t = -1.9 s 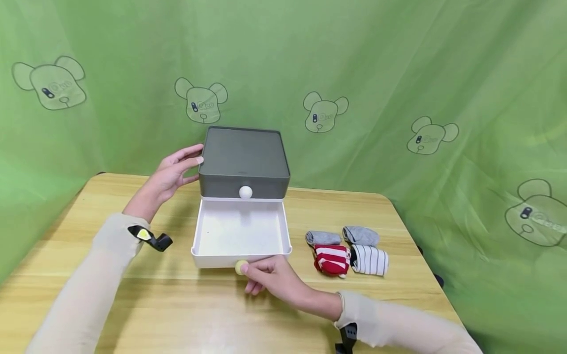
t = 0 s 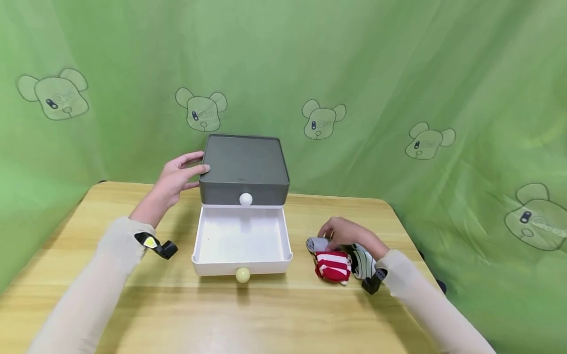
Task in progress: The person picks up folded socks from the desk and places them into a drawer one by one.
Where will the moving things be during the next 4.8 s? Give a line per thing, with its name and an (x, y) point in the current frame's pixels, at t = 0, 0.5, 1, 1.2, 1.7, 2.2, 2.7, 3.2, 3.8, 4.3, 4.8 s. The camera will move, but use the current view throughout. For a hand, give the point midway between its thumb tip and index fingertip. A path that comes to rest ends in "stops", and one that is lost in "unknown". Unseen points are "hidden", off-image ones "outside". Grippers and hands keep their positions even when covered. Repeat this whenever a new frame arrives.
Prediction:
folded gray sock: (321, 245) (318, 241) (317, 237) (318, 232) (310, 205) (278, 205) (246, 224) (231, 234) (221, 238) stops
right hand: (335, 243) (334, 241) (330, 234) (330, 228) (323, 204) (295, 204) (265, 220) (250, 229) (241, 234) stops

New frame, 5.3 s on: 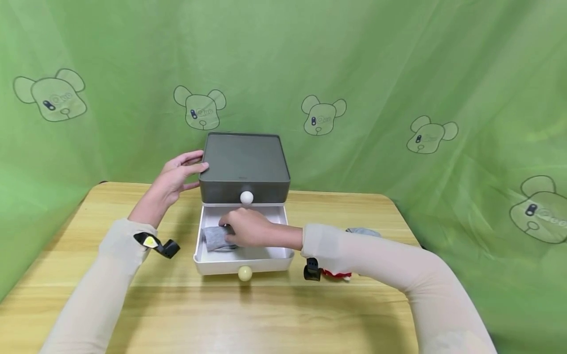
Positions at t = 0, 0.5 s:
right hand: (239, 234) (241, 219)

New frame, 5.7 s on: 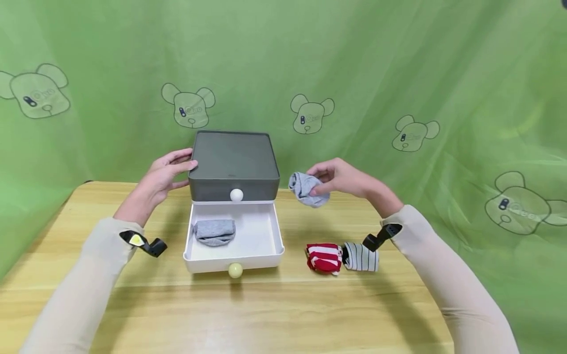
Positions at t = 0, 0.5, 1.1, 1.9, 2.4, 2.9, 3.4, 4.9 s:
folded gray sock: (309, 190) (267, 214) (256, 228) (252, 232) (253, 232) (253, 232) (253, 232) (250, 213)
right hand: (322, 189) (281, 208) (270, 222) (265, 224) (266, 223) (265, 222) (265, 220) (241, 279)

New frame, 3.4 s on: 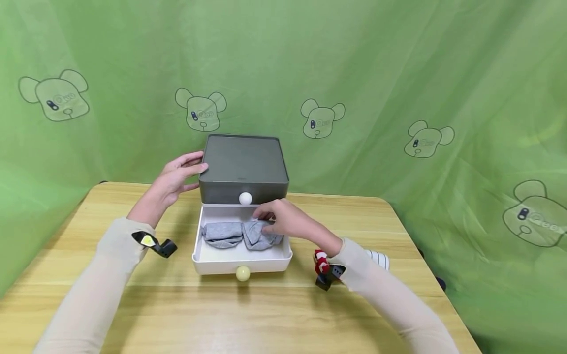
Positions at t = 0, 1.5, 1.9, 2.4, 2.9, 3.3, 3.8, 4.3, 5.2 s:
white drawer with yellow knob: (243, 244) (242, 242) (242, 236) (244, 230) (243, 222) (242, 218) (243, 214) stops
folded gray sock: (261, 235) (259, 217) (259, 217) (259, 217) (259, 217) hidden hidden hidden hidden
right hand: (273, 224) (249, 282) (248, 271) (252, 254) (252, 240) (251, 233) (251, 228) (255, 232) (253, 235)

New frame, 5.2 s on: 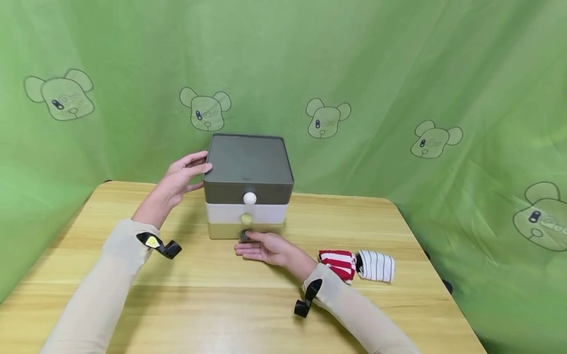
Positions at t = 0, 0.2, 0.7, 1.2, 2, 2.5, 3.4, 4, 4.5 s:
yellow drawer with gray knob: (245, 231) (245, 231) (245, 235) (245, 243) (245, 258) stops
right hand: (257, 236) (257, 235) (257, 242) (257, 260) (257, 293) (258, 299) (319, 246) (342, 259) (341, 257)

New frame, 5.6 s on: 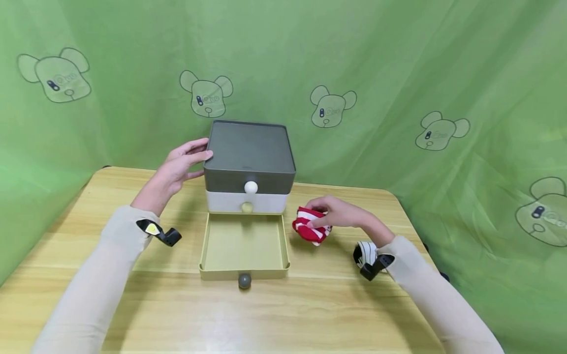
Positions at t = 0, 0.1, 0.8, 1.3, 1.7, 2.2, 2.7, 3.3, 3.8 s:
red and white striped sock: (311, 225) (303, 223) (250, 226) (233, 237) (228, 243) stops
right hand: (318, 221) (310, 219) (260, 222) (245, 230) (238, 236) (237, 238) (235, 235) stops

